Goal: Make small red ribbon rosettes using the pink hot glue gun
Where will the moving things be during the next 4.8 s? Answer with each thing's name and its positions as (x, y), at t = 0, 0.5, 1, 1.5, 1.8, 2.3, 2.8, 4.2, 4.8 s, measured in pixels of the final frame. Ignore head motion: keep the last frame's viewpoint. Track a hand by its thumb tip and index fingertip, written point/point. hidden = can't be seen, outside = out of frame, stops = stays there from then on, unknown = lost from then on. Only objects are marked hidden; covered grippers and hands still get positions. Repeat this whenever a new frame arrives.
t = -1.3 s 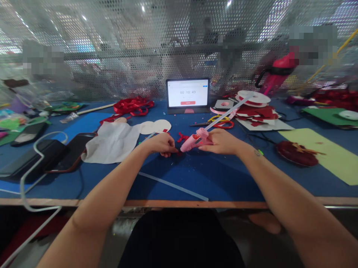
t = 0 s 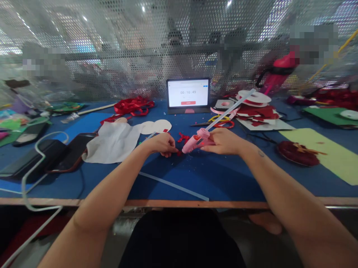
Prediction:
pink hot glue gun: (197, 140) (196, 139) (195, 139) (194, 139) (195, 138) (204, 122) stops
small red ribbon piece: (179, 153) (179, 153) (179, 152) (179, 153) (179, 153) (179, 152) (179, 153) (189, 136) (189, 137)
left hand: (180, 152)/(173, 152) (180, 152)/(173, 153) (180, 152)/(173, 153) (178, 152)/(173, 153) (179, 152)/(173, 152) (178, 152)/(172, 153) (179, 153)/(172, 153) (186, 138)/(184, 136) (184, 139)/(186, 139)
right hand: (201, 149)/(212, 148) (200, 148)/(208, 148) (200, 147)/(208, 148) (199, 146)/(208, 148) (200, 145)/(207, 144) (202, 130)/(213, 133) (212, 140)/(223, 142) (195, 137)/(196, 137) (195, 138)/(194, 141)

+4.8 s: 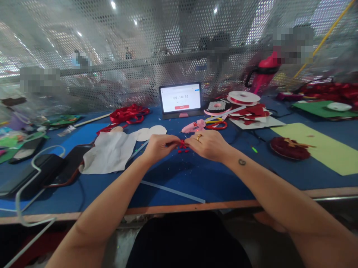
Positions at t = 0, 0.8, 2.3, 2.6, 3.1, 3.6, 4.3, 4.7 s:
right hand: (188, 142)/(189, 144) (187, 142)/(186, 139) (187, 141)/(187, 139) (189, 140)/(187, 140) (189, 141)/(187, 139) (190, 141)/(187, 141) (189, 143)/(186, 143) (187, 149)/(183, 148)

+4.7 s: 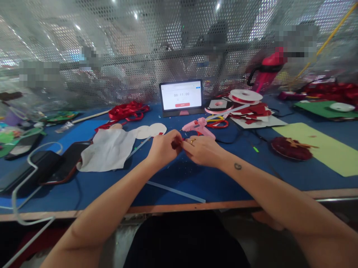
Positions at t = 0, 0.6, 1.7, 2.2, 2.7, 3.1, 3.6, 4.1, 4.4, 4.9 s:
small red ribbon piece: (180, 144) (182, 147) (183, 144) (163, 139) (159, 145) hidden hidden hidden hidden hidden
small red ribbon piece: hidden hidden hidden hidden hidden hidden (163, 138) (162, 136) (169, 138) (178, 155)
left hand: (179, 146)/(180, 142) (181, 149)/(181, 152) (187, 147)/(185, 150) (171, 130)/(167, 135) (165, 134)/(160, 136) (159, 145)/(158, 146) (163, 143)/(160, 142) (163, 131)/(161, 132) (172, 136)/(169, 136) (179, 155)/(177, 155)
right hand: (187, 148)/(183, 146) (190, 147)/(187, 150) (187, 143)/(186, 148) (190, 139)/(190, 143) (191, 139)/(192, 143) (195, 139)/(198, 143) (214, 137)/(224, 135) (199, 138)/(207, 138) (199, 135)/(202, 135) (203, 138)/(205, 137)

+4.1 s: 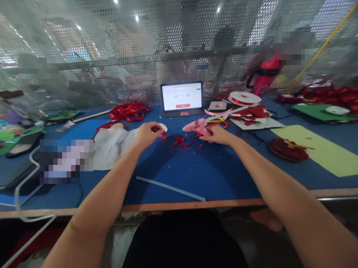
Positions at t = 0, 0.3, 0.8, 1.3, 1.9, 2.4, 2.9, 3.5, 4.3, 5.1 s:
pink hot glue gun: (198, 127) (198, 125) (203, 127) (198, 135) (192, 139) (191, 139) (191, 140) (192, 139) (189, 138) (199, 125)
small red ribbon piece: (163, 136) (170, 138) (179, 154) (175, 152) stops
left hand: (164, 131)/(162, 132) (173, 136)/(170, 136) (180, 155)/(178, 155) (172, 152)/(170, 155) (173, 150)/(170, 151) stops
right hand: (199, 138)/(206, 138) (199, 135)/(202, 135) (204, 138)/(205, 137) (203, 145)/(203, 142) (195, 148)/(205, 146) (194, 148)/(205, 148) (194, 148)/(206, 148) (196, 146)/(207, 147) (196, 145)/(204, 147) (199, 133)/(204, 134)

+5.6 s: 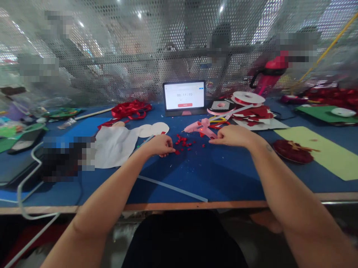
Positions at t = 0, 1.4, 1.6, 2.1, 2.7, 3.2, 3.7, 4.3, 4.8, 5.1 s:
small red ribbon piece: (177, 152) (181, 138) (185, 138) (185, 138) (187, 137) (187, 137) (187, 137) (188, 139) stops
left hand: (175, 152)/(171, 151) (180, 137)/(177, 134) (183, 141)/(181, 138) (181, 140)/(183, 140) (184, 140)/(186, 140) stops
right hand: (209, 141)/(225, 144) (192, 136)/(193, 138) (193, 135)/(194, 137) (191, 138)/(192, 139) (190, 139)/(188, 136) (191, 139)/(188, 137) (192, 138)/(189, 137) (191, 139)/(189, 139) (192, 140)/(189, 142) (192, 142)/(188, 144)

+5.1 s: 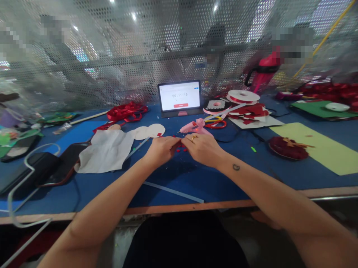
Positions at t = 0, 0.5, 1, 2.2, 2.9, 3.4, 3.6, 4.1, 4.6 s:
pink hot glue gun: (195, 126) (195, 126) (195, 126) (196, 127) (198, 121) (198, 121) (197, 122) (197, 123) (193, 133)
small red ribbon piece: hidden hidden hidden hidden hidden (161, 137) (161, 137) (161, 136) (172, 150)
left hand: (178, 142)/(182, 141) (178, 143)/(177, 147) (182, 145)/(183, 146) (164, 142)/(163, 142) (161, 136)/(161, 136) (160, 136)/(160, 136) (160, 136)/(160, 136) (163, 135)/(164, 136) (169, 149)/(171, 150)
right hand: (187, 143)/(184, 145) (185, 141)/(187, 141) (184, 143)/(182, 141) (207, 136)/(219, 135) (200, 130)/(201, 130) (198, 132)/(199, 132) (197, 132)/(197, 133) (197, 134)/(196, 133) (196, 142)/(198, 141)

